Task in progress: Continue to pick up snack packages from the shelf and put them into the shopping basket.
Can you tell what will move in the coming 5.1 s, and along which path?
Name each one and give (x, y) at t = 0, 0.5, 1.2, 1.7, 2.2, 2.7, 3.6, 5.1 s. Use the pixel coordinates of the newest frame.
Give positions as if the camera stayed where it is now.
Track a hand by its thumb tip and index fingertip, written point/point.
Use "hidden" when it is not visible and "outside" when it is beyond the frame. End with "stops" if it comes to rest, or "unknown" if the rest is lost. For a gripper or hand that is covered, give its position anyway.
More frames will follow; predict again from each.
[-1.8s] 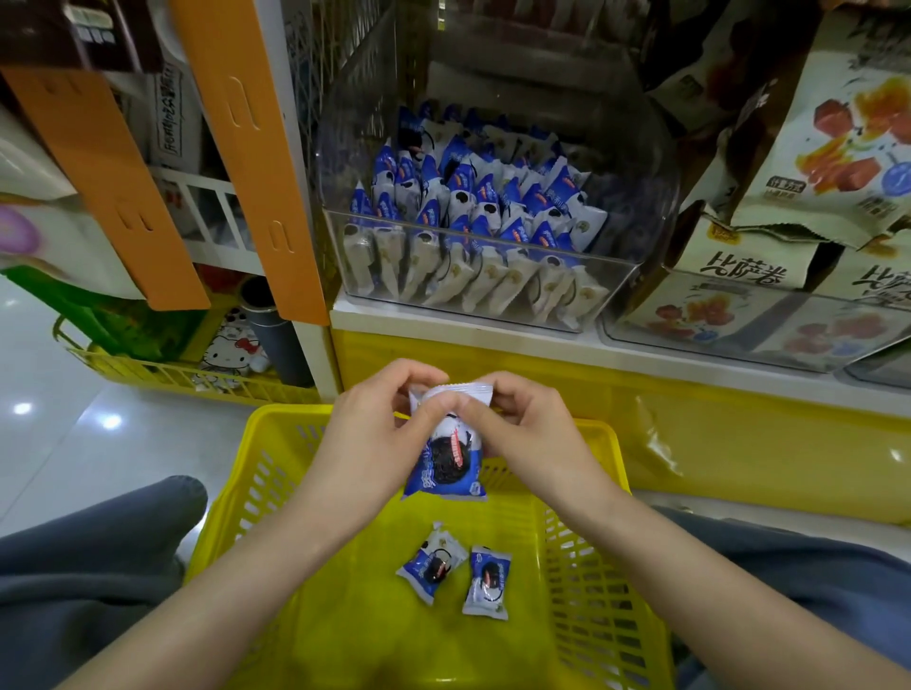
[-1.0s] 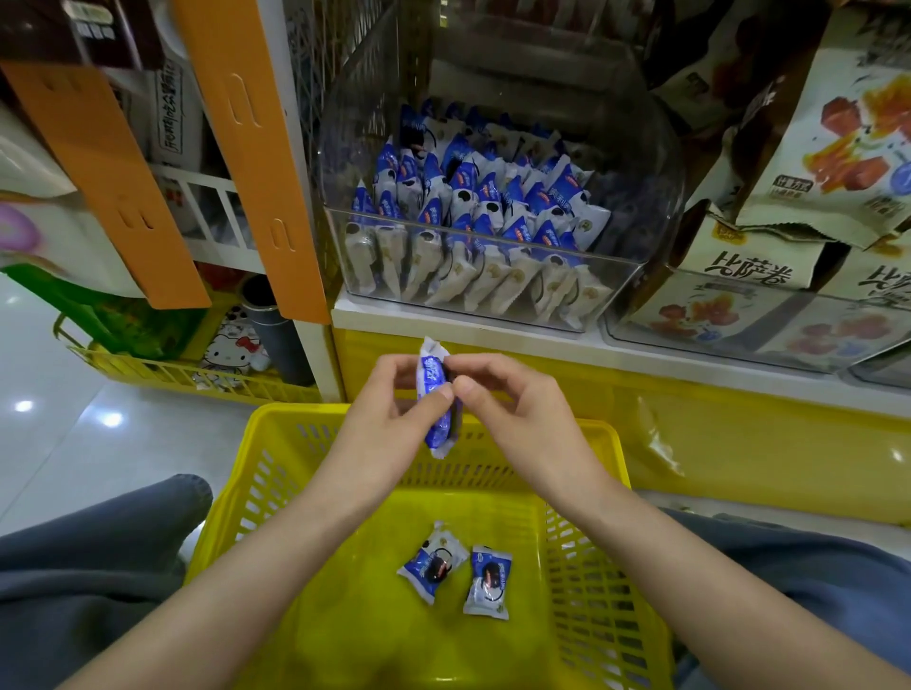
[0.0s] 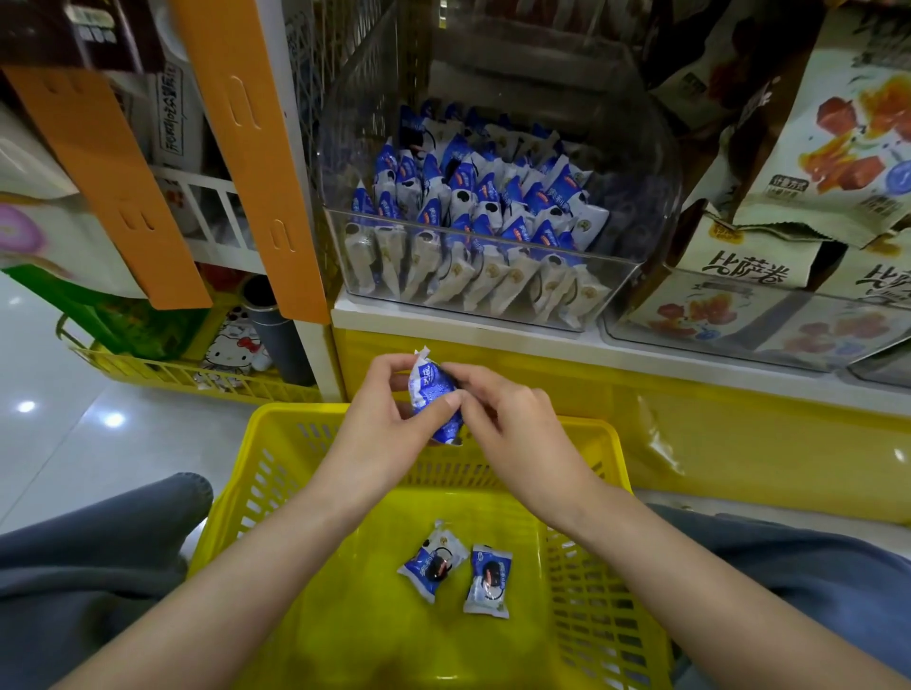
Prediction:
blue and white cookie packet: (436, 397) (420, 385) (452, 406) (455, 406) (472, 393) (453, 392) (426, 90) hidden
left hand: (456, 388)/(429, 349) (423, 373)/(402, 326) (442, 378)/(451, 380) (438, 374)/(445, 393) (448, 392)/(471, 378) (435, 360)/(452, 355) (410, 232)/(410, 225) (413, 219)/(418, 230)
right hand: (456, 389)/(434, 356) (416, 419)/(419, 354) (437, 401)/(472, 358) (452, 395)/(480, 346) (469, 384)/(486, 353) (448, 420)/(464, 364) (427, 70)/(437, 91) (464, 100)/(473, 95)

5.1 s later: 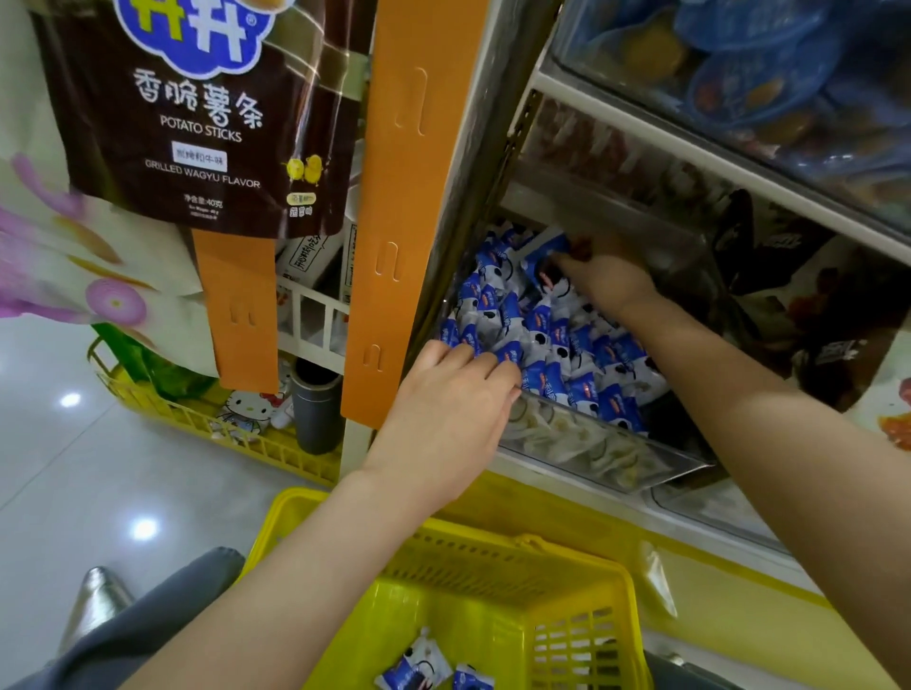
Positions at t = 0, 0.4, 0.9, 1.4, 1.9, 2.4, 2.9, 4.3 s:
blue and white cookie packet: (552, 272) (569, 377) (514, 536) (521, 555) (514, 524) (512, 566) (556, 489) (555, 524)
left hand: (512, 384)/(507, 384) (529, 400)/(526, 378) (517, 486)/(515, 495) (538, 511)/(523, 496) (508, 481)/(521, 496) (524, 501)/(521, 523) (505, 464)/(528, 492) (540, 524)/(556, 496)
right hand: (553, 251)/(559, 244) (588, 357)/(594, 354) (529, 490)/(524, 510) (544, 507)/(548, 517) (501, 573)/(508, 520) (526, 522)/(527, 519) (582, 496)/(581, 494) (557, 505)/(554, 489)

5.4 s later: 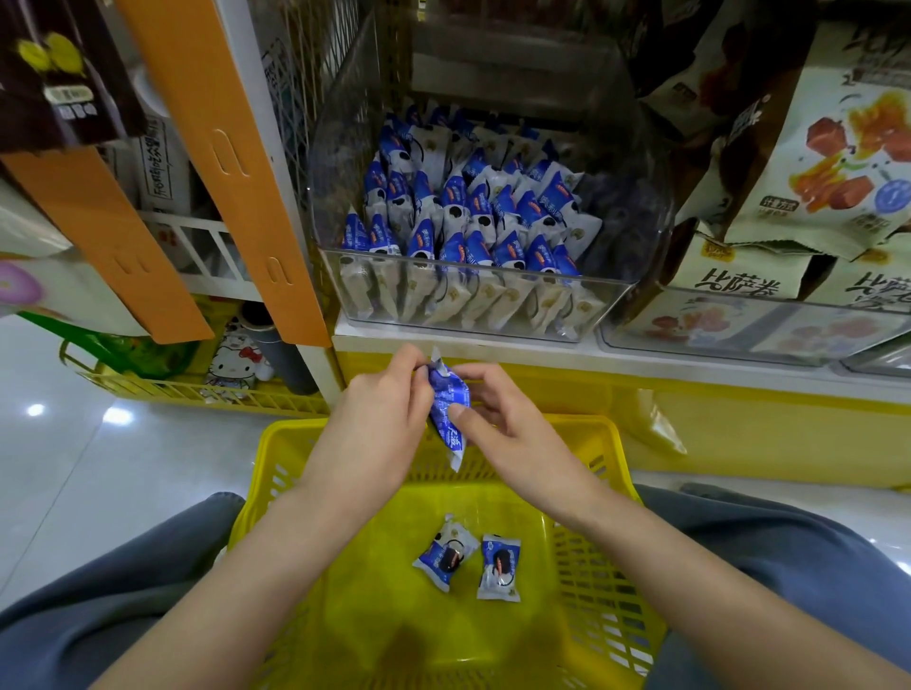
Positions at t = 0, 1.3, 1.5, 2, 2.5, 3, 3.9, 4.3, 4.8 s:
blue and white cookie packet: (448, 407) (460, 406) (441, 370) (451, 98) (416, 140) hidden hidden hidden hidden
blue and white cookie packet: hidden hidden hidden hidden hidden hidden (451, 120) (432, 282) (432, 417)
left hand: (428, 361)/(430, 369) (446, 345)/(473, 360) (427, 308)/(443, 329) (412, 252)/(411, 265) (408, 248)/(410, 272) (408, 244)/(410, 269) (409, 247)/(416, 264) (366, 253)/(387, 211) (435, 355)/(434, 381)
right hand: (442, 403)/(436, 373) (463, 371)/(455, 353) (444, 387)/(443, 355) (451, 97)/(467, 96) (401, 147)/(422, 137) (465, 87)/(467, 105) (448, 123)/(456, 87) (428, 300)/(445, 246) (447, 378)/(443, 391)

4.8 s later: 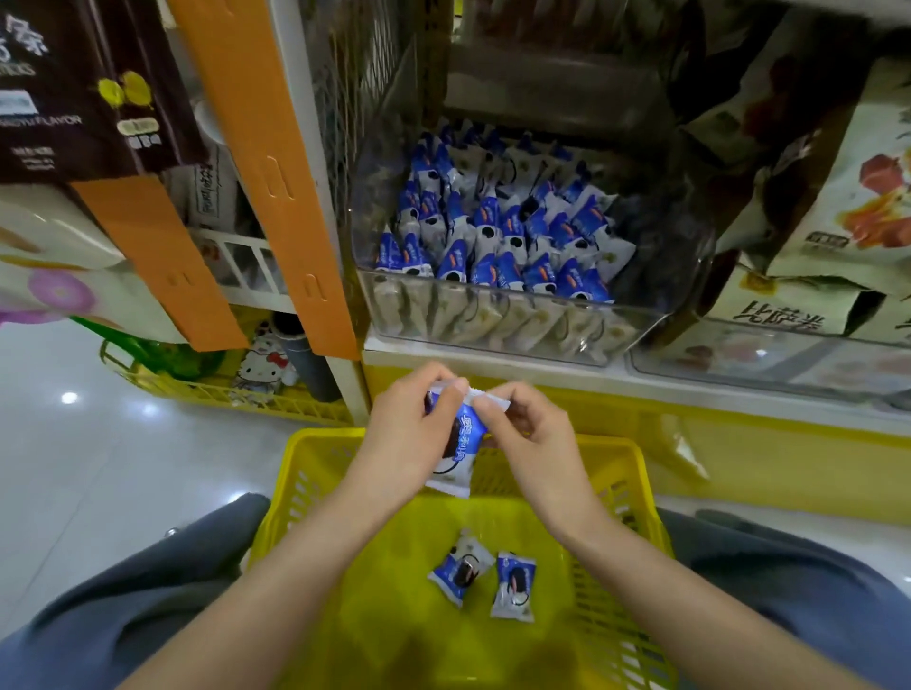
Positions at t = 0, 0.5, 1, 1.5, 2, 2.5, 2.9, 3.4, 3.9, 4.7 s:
blue and white cookie packet: (458, 438) (464, 463) (450, 469) (430, 497) (433, 528) (437, 479) (420, 461) (437, 502) (433, 461) (462, 455)
left hand: (463, 376)/(462, 403) (482, 449)/(463, 426) (463, 486)/(442, 441) (423, 468)/(425, 477) (426, 470)/(433, 497) (446, 496)/(427, 455) (402, 441)/(403, 432) (429, 450)/(440, 469) (417, 428)/(436, 445) (456, 467)/(455, 430)
right hand: (475, 399)/(470, 411) (485, 420)/(480, 433) (467, 445)/(461, 446) (427, 515)/(448, 466) (429, 483)/(440, 492) (464, 444)/(468, 453) (451, 478)/(456, 471) (440, 457)/(447, 465) (450, 482)/(448, 477) (458, 457)/(452, 444)

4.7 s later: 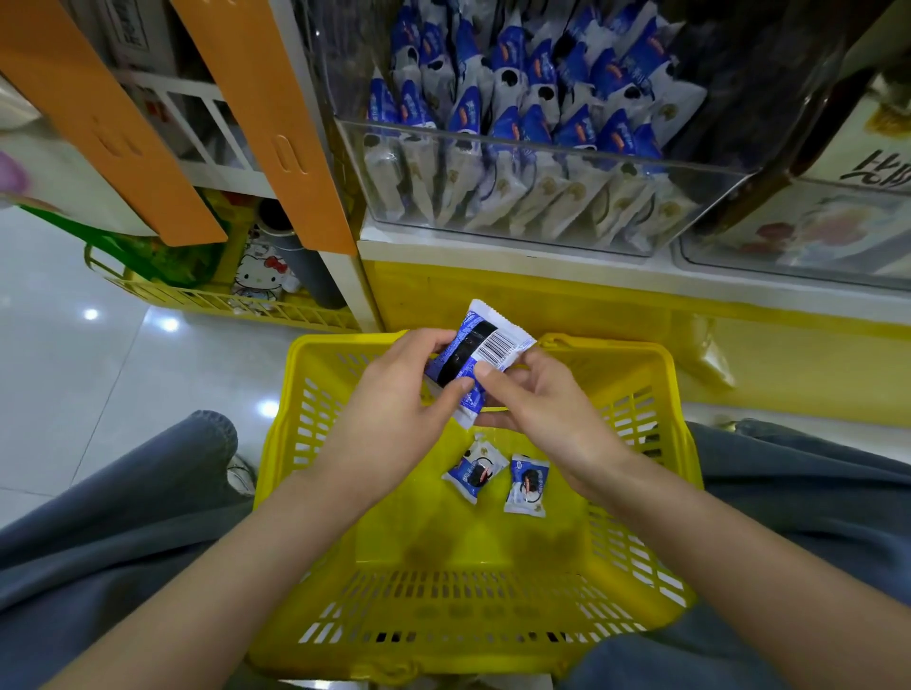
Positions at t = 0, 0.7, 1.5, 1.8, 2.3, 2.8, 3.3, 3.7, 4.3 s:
blue and white cookie packet: (477, 360) (479, 364) (479, 371) (470, 386) (471, 364) (474, 328) (463, 294) (471, 170) (491, 5)
left hand: (470, 372)/(468, 332) (448, 375)/(459, 356) (464, 360)/(472, 330) (458, 350)/(456, 337) (453, 329)/(456, 333) (444, 291)/(483, 305) (445, 277)/(457, 256) (465, 158)/(463, 142) outside/(470, 6)
right hand: (472, 362)/(465, 348) (473, 346)/(474, 340) (475, 353)/(483, 353) (462, 372)/(471, 367) (474, 347)/(473, 336) (495, 291)/(491, 276) (498, 276)/(505, 231) (495, 148)/(498, 137) (564, 21)/(593, 34)

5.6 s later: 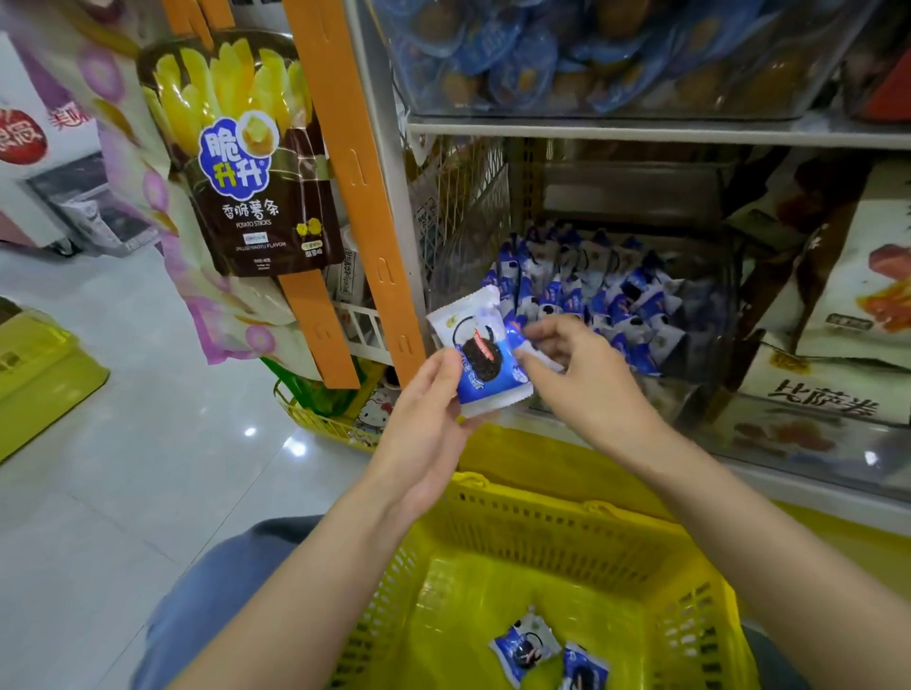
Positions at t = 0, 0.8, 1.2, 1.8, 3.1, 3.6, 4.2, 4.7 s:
blue and white cookie packet: (480, 351) (452, 332) (493, 309) (569, 249) hidden hidden hidden hidden
blue and white cookie packet: (530, 346) (417, 390) (427, 359) (462, 333) (489, 486) (487, 504) (501, 500) (502, 554)
left hand: (459, 350)/(487, 340) (426, 347)/(431, 339) (437, 332)/(418, 307) (462, 307)/(456, 286) (505, 475)/(503, 451) (497, 454)/(486, 475) (486, 474)/(487, 467) (515, 512)/(508, 531)
right hand: (511, 346)/(515, 333) (449, 330)/(462, 309) (490, 282)/(499, 309) (562, 259)/(582, 243) (512, 439)/(502, 457) (496, 469)/(499, 477) (505, 536)/(509, 520) (513, 519)/(516, 529)

